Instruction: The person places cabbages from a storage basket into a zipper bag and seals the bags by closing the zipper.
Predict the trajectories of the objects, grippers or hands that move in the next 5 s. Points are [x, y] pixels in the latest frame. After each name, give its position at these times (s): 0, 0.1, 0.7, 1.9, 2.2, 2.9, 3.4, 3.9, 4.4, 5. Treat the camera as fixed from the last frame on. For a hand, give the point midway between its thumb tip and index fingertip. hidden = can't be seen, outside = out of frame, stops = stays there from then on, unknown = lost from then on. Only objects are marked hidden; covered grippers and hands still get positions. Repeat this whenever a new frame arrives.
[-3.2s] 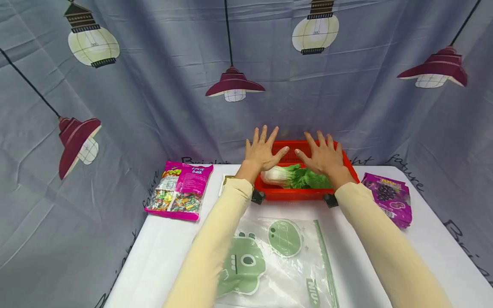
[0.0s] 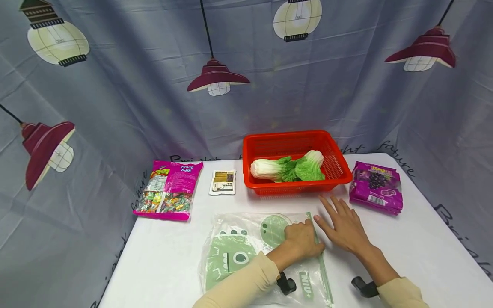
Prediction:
clear zipper bag with green dinosaur print: [263, 258] [264, 258] [258, 257] [254, 247] [251, 245] [249, 245] [246, 245] stops
left hand: [321, 237] [321, 238] [315, 241] [299, 226] [296, 224] [292, 224] [288, 223] [288, 224] [285, 224] [283, 221]
right hand: [324, 209] [324, 209] [325, 211] [315, 209] [311, 206] [300, 215] [294, 220] [292, 227] [294, 232] [293, 232]

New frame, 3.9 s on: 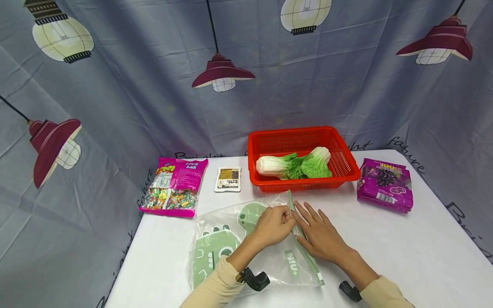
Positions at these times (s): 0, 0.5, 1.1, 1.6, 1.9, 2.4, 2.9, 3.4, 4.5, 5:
napa cabbage: [280, 167] [280, 167] [280, 167] [280, 167] [280, 167] [280, 167] [280, 167] [279, 165] [277, 159] [281, 152]
left hand: [294, 223] [292, 222] [290, 220] [290, 220] [290, 220] [289, 217] [285, 215] [286, 216] [284, 215] [284, 212]
right hand: [299, 225] [300, 230] [300, 230] [300, 229] [300, 230] [299, 223] [296, 174] [281, 163] [276, 157] [281, 148]

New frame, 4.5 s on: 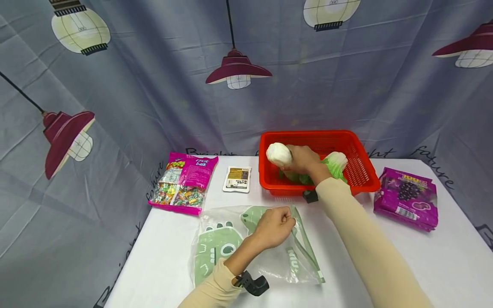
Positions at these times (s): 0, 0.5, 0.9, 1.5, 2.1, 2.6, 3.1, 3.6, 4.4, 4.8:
napa cabbage: [289, 163] [294, 156] [308, 160] [325, 189] [323, 218] [323, 225] [327, 231] [322, 238] [316, 256] [315, 256]
right hand: [289, 160] [294, 152] [314, 157] [330, 191] [325, 218] [320, 226] [311, 231] [309, 234] [308, 246] [315, 231]

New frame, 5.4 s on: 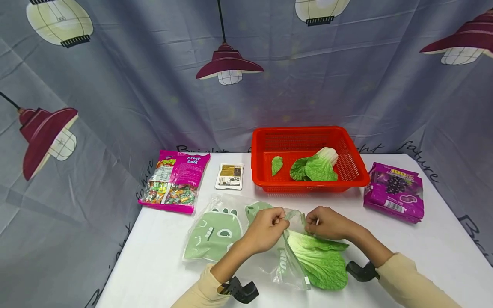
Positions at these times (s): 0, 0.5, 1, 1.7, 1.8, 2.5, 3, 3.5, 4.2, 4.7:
clear zipper bag with green dinosaur print: [246, 242] [257, 241] [271, 238] [281, 233] [281, 233] [278, 225] [277, 221] [284, 225] [280, 225] [264, 230]
napa cabbage: [310, 254] [321, 258] [322, 252] [302, 243] [300, 240] [296, 226] [287, 222] [275, 216] [260, 234] [249, 245]
left hand: [288, 226] [283, 229] [276, 223] [264, 213] [263, 211] [255, 195] [248, 190] [246, 190] [240, 181] [248, 174]
right hand: [313, 231] [329, 233] [341, 226] [340, 218] [340, 215] [337, 195] [331, 181] [330, 175] [325, 166] [318, 168]

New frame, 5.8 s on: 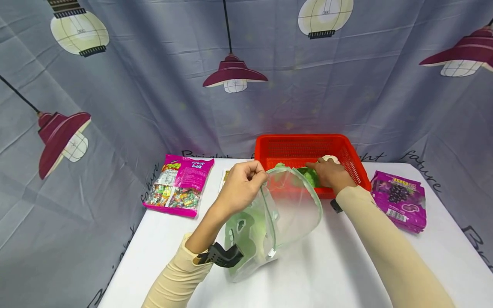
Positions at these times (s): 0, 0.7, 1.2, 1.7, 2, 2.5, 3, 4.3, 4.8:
napa cabbage: [320, 173] [320, 171] [318, 167] [323, 152] [329, 144] [346, 136] [350, 133] [311, 172] [303, 182]
right hand: [318, 173] [316, 175] [326, 163] [334, 149] [340, 141] [356, 135] [363, 131] [328, 170] [322, 183]

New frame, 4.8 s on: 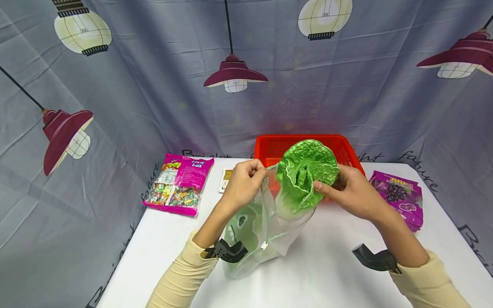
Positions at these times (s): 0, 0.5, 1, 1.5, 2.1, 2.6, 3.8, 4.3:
clear zipper bag with green dinosaur print: [266, 224] [266, 225] [268, 226] [269, 225] [269, 224] [278, 222] [286, 223] [296, 225]
napa cabbage: [303, 179] [292, 204] [293, 207] [294, 208] [289, 208] [285, 210] [292, 221] [302, 221]
left hand: [269, 176] [268, 178] [266, 180] [266, 182] [257, 175] [250, 168] [268, 163] [261, 207]
right hand: [321, 181] [316, 198] [325, 194] [327, 204] [327, 210] [328, 205] [340, 206] [345, 208]

